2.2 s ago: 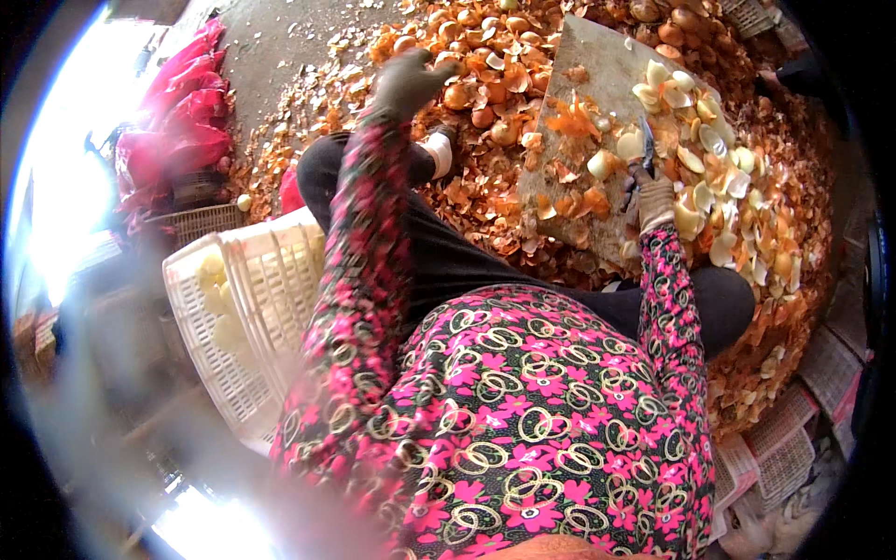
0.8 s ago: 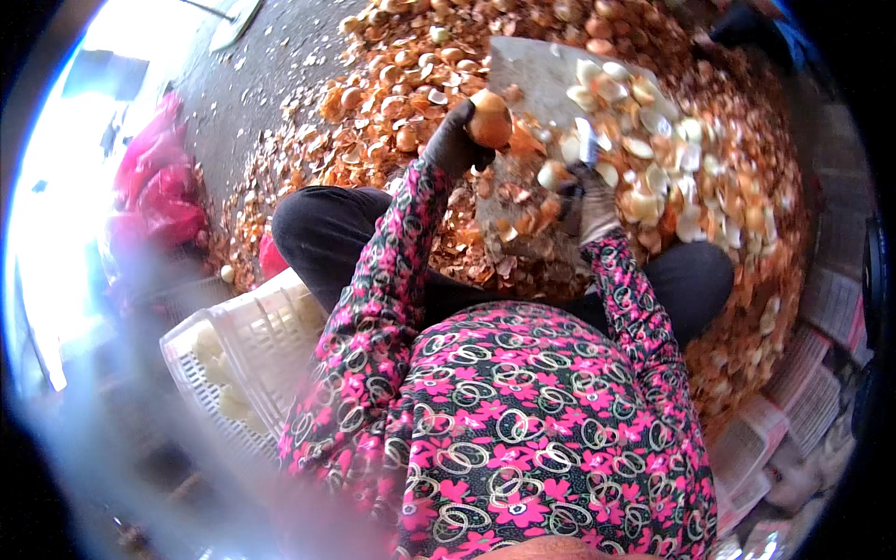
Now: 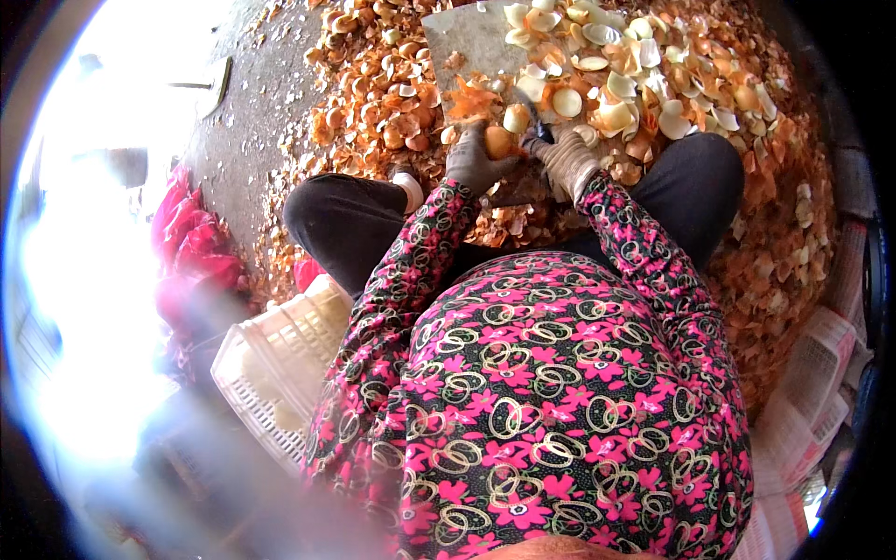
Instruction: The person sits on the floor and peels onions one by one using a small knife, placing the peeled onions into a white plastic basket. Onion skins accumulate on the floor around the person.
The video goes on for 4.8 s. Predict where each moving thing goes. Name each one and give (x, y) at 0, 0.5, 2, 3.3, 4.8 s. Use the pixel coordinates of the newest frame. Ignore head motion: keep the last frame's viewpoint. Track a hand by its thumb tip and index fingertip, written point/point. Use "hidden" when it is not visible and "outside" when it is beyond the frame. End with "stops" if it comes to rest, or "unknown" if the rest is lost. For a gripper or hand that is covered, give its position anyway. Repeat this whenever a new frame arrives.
small curved knife: (533, 118) (515, 137) (492, 106) hidden (576, 114)
large yellow onion: (498, 141) (494, 140) (488, 117) (516, 144) (544, 142)
left hand: (518, 160)/(487, 124) (487, 122)/(475, 125) (484, 139)/(477, 112) (524, 178)/(489, 135) (556, 173)/(539, 112)
right hand: (517, 145)/(529, 134) (500, 163)/(514, 144) (491, 161)/(483, 140) (525, 191)/(539, 171) (566, 139)/(566, 138)

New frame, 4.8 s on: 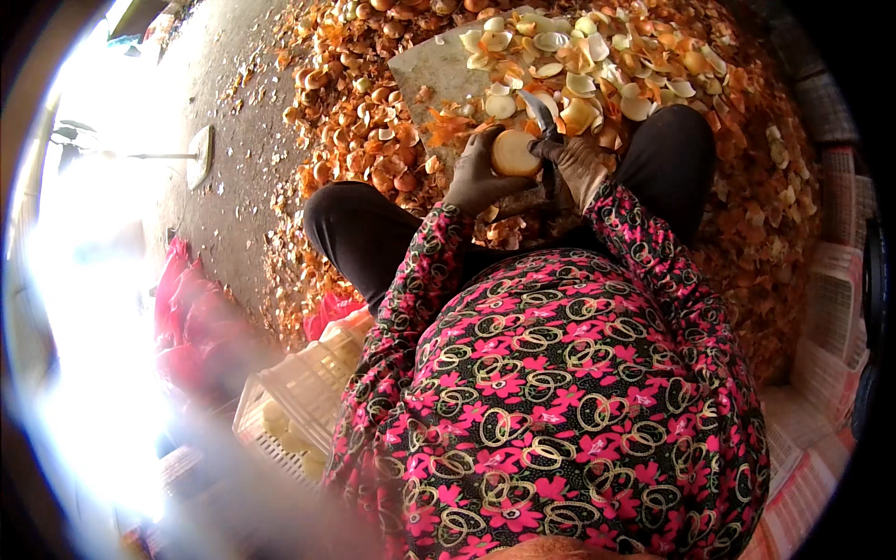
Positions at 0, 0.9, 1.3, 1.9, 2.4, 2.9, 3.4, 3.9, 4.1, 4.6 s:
small curved knife: (542, 120) (511, 161) (512, 186) (510, 184) (497, 180) (557, 124) (522, 124) (502, 119) (515, 114) (510, 129)
large yellow onion: (514, 153) (476, 178) (482, 178) (485, 178) (483, 178) (480, 130) (470, 121) (461, 115) (453, 112) (453, 118)
left hand: (531, 181)/(506, 126) (491, 194)/(461, 170) (502, 195)/(462, 167) (503, 194)/(468, 168) (505, 192)/(467, 160) (490, 146)/(475, 110) (466, 122)/(477, 104) (441, 116)/(467, 102) (436, 113)/(458, 95) (448, 113)/(452, 102)
right hand: (536, 147)/(537, 146) (510, 184)/(523, 178) (516, 203)/(527, 187) (519, 206)/(530, 192) (515, 207)/(524, 202) (556, 153)/(575, 152) (523, 167)/(540, 172) (499, 161)/(510, 162) (513, 160)/(531, 154) (516, 171)/(539, 160)

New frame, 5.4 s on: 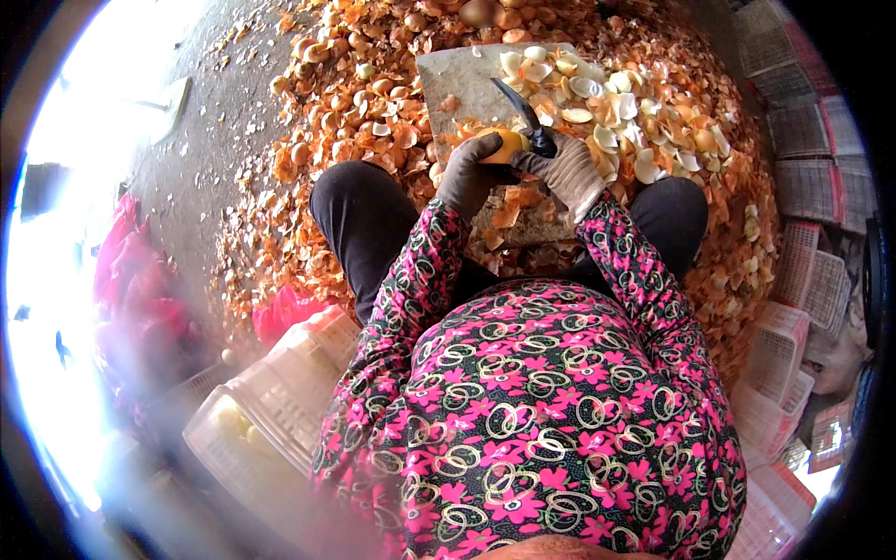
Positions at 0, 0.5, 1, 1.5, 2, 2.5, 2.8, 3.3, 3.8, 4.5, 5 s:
small curved knife: (525, 113) (561, 99) (582, 97) (577, 101) (549, 122) (568, 122) (584, 140) (616, 116) (531, 155) (574, 119) (613, 122)
large yellow onion: (501, 146) (506, 145) (517, 149) (514, 150) (522, 149) (529, 164) (520, 164) (524, 161) (507, 150) (530, 159) (530, 157)
left hand: (490, 137)/(511, 134) (480, 131)/(517, 130) (522, 142)/(518, 138) (481, 135)/(515, 133) (508, 126)/(528, 136) (530, 149)/(533, 150) (508, 145)/(532, 152) (496, 147)/(530, 145) (494, 143)/(515, 132) (520, 157)/(531, 147) (508, 152)/(535, 146)
right hand: (514, 158)/(529, 145) (537, 145)/(540, 141) (551, 149)/(556, 142) (557, 139)/(562, 136) (554, 166)/(546, 165) (551, 175)/(552, 155) (565, 171)/(571, 158) (592, 142)/(608, 145) (544, 195)/(561, 187) (559, 153)/(561, 152) (588, 152)/(589, 152)

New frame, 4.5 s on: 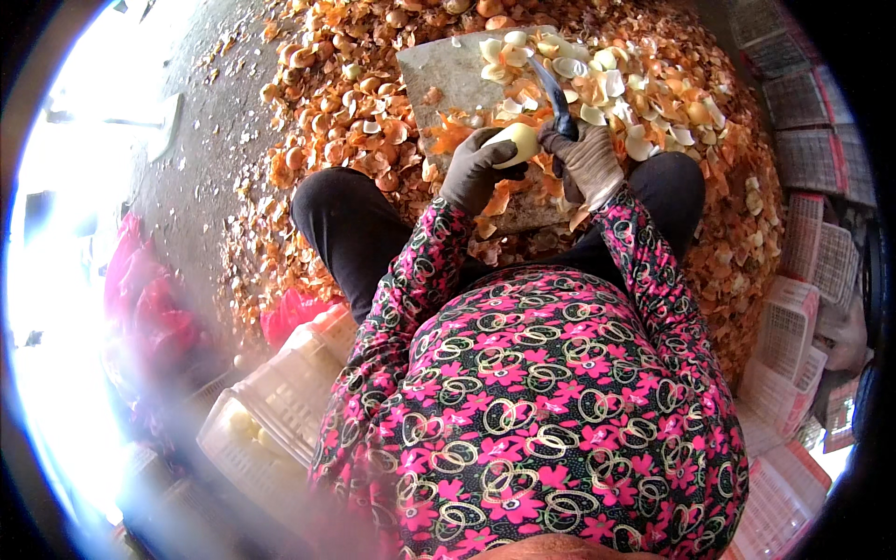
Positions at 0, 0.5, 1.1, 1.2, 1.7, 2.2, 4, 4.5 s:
small curved knife: (556, 99) (597, 99) (580, 107) (579, 108) (609, 104) (569, 101) (545, 128) (531, 155)
large yellow onion: (514, 144) (512, 141) (528, 151) (528, 150) (493, 132) (527, 181) hidden hidden
left hand: (502, 142)/(515, 131) (488, 139)/(518, 131) (500, 139)/(522, 131) (508, 142)/(523, 133) (464, 124)/(497, 119) (520, 196)/(535, 135) (195, 459)/(189, 491) (354, 186)/(338, 194)
right hand: (543, 135)/(546, 134) (574, 132)/(575, 132) (569, 146)/(566, 145) (567, 146)/(564, 143) (601, 139)/(594, 139) (559, 142)/(555, 134) (537, 141)/(534, 142) (532, 186)/(529, 179)

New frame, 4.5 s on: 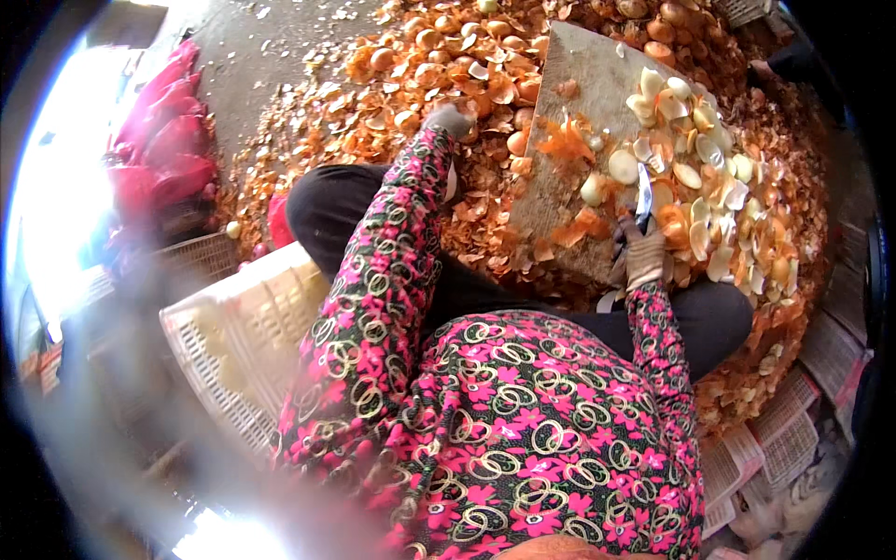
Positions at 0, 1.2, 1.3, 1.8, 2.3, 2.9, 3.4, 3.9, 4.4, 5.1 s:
small curved knife: (643, 197) (617, 207) (571, 206) (600, 199) (637, 192) (598, 206) (573, 230) (568, 213) (650, 202) (642, 195)
small orange-brown onion: hidden (508, 82) (515, 99) (584, 201) (591, 190) (564, 194) (559, 195) (558, 194) (599, 190) (582, 202)
left hand: (476, 118)/(455, 115) (510, 62)/(515, 68) (520, 74)/(526, 79) (601, 194)/(584, 184) (586, 207)/(586, 173) (566, 216)/(559, 170) (562, 217)/(550, 180) (560, 220)/(554, 175) (604, 225)/(612, 171) (585, 225)/(581, 180)
right hand: (628, 221)/(628, 214) (598, 215)/(603, 212) (565, 218)/(570, 211) (616, 206)/(593, 203) (622, 213)/(611, 202) (589, 213)/(600, 207) (574, 244)/(586, 235) (563, 238)/(571, 230) (635, 219)/(621, 227) (622, 204)/(627, 215)

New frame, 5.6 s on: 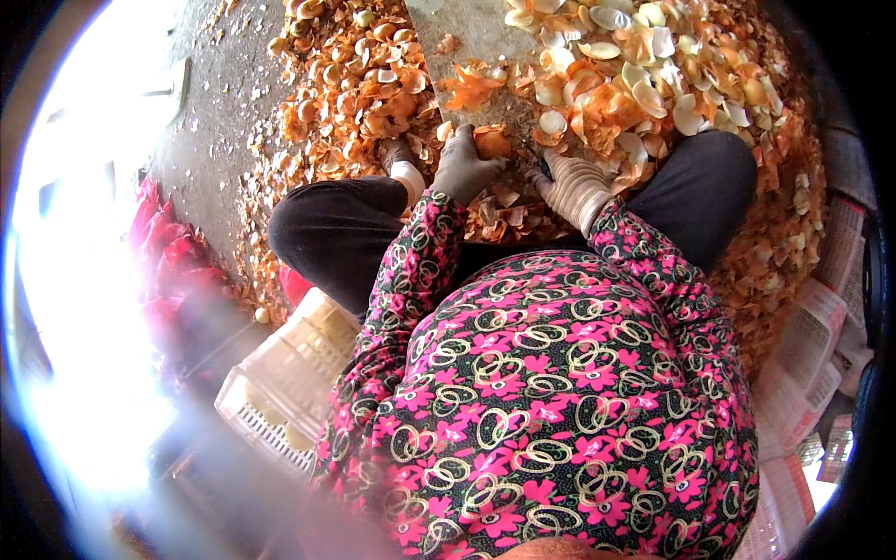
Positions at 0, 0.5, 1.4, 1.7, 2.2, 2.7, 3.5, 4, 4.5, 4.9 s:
small curved knife: (540, 161) (522, 162) (573, 87) (557, 103) (535, 102) (545, 72) (543, 105) (568, 92) (577, 54) (590, 46)
small orange-brown onion: (490, 143) (488, 144) (493, 90) (504, 85) (497, 87) (487, 80) (487, 82) (487, 86) (520, 97) (521, 98)
left hand: (503, 161)/(480, 136) (502, 162)/(481, 139) (499, 102)/(499, 68) (507, 94)/(508, 67) (491, 84)/(507, 74) (472, 73)/(493, 64) (493, 78)/(492, 67) (493, 75)/(497, 71) (506, 84)/(529, 80) (503, 85)/(526, 82)
right hand: (534, 172)/(548, 157) (529, 177)/(535, 163) (559, 133)/(572, 142) (553, 146)/(565, 151) (525, 136)/(535, 124) (527, 114)/(528, 113) (549, 142)/(565, 132) (564, 129)/(567, 125) (553, 84)/(554, 84) (565, 93)/(565, 85)

